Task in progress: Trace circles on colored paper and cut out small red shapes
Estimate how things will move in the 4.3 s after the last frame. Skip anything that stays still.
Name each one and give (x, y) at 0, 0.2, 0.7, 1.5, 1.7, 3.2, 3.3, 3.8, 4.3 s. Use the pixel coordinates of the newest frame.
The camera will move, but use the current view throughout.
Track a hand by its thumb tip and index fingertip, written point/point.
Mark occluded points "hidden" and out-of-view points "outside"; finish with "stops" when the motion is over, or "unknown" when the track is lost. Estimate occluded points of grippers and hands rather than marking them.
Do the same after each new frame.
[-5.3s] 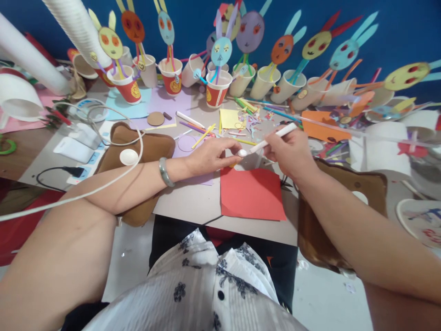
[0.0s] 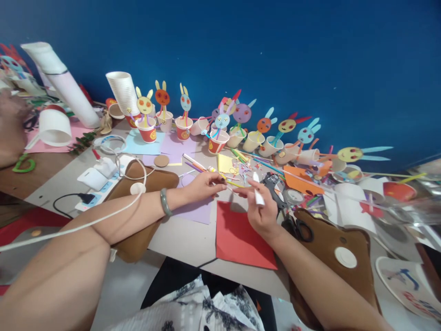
white marker pen: (258, 190) (261, 190) (255, 190) (246, 199) (246, 195) (232, 168) (227, 159) (218, 162) (218, 162)
small dark marker cap: (216, 183) (219, 185) (221, 189) (228, 207) (227, 201) (216, 165) hidden hidden hidden
left hand: (226, 187)/(227, 189) (220, 190)/(225, 189) (221, 193)/(227, 193) (230, 212)/(224, 216) (228, 206)/(224, 209) (219, 233)/(210, 231) (218, 233)/(210, 229) (218, 226)/(212, 224) (218, 224)/(215, 223)
right hand: (248, 194)/(242, 184) (264, 190)/(251, 185) (256, 187)/(252, 189) (260, 182)/(255, 190) (261, 183)/(255, 191) (237, 169)/(237, 168) (230, 162)/(229, 161) (248, 172)/(249, 165) (244, 169)/(242, 169)

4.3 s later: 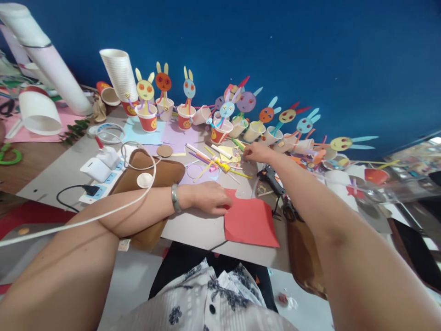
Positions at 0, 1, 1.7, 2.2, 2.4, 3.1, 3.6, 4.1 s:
bunch of paper scraps: (251, 157) (251, 156) (253, 155) (254, 155) (254, 155) (267, 144) (256, 152) (251, 151)

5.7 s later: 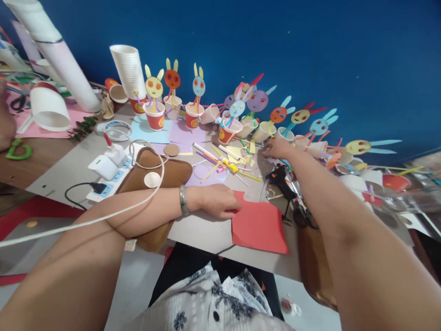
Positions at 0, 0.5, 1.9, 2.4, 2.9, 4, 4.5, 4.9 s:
bunch of paper scraps: (266, 150) (272, 154) (262, 152) (267, 153) (267, 151) outside hidden hidden
right hand: (263, 154)/(265, 150) (271, 159)/(274, 156) (259, 157)/(259, 155) (264, 160)/(264, 157) (263, 158)/(261, 156) outside unknown

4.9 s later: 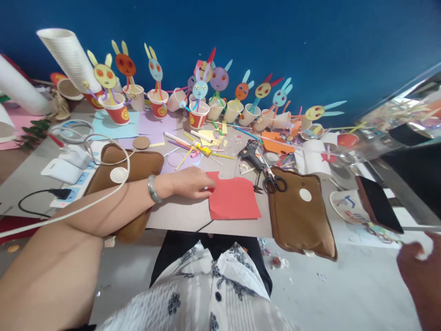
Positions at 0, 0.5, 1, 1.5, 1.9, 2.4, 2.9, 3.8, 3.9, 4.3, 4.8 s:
black-handled scissors: (271, 178) (271, 178) (271, 178) (271, 178) (270, 177) (271, 178) (271, 157) (223, 165) (223, 163) (231, 161) (246, 155)
left hand: (209, 193)/(209, 193) (210, 180)/(209, 178) (204, 167)/(209, 164) (203, 162)/(207, 160) (216, 184)/(211, 171) (215, 187)/(213, 177) (213, 179)/(216, 180) (225, 154)/(220, 166) (224, 151)/(220, 165) (231, 166)/(223, 162) (211, 178)/(214, 178)

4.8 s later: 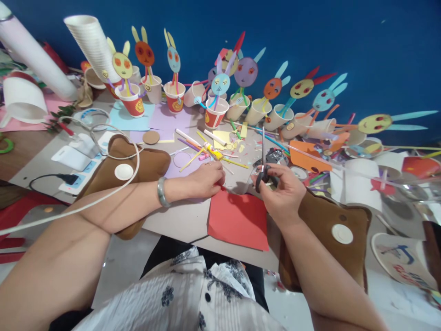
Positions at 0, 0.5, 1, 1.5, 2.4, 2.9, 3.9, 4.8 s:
red paper sheet: (238, 220) (243, 176) (221, 129) (225, 149) (225, 151) stops
black-handled scissors: (263, 168) (318, 166) (241, 187) (237, 182) stops
left hand: (217, 186)/(220, 186) (224, 164)/(221, 161) (208, 137)/(206, 134) (218, 144)/(214, 143) (227, 157)/(219, 153) (227, 161)/(224, 159) stops
right hand: (254, 175)/(263, 175) (283, 170)/(292, 172) (240, 210)/(242, 202) (234, 199)/(237, 198) (233, 195)/(236, 196) (235, 193)/(239, 198) (236, 191)/(242, 198) (234, 190)/(246, 198)

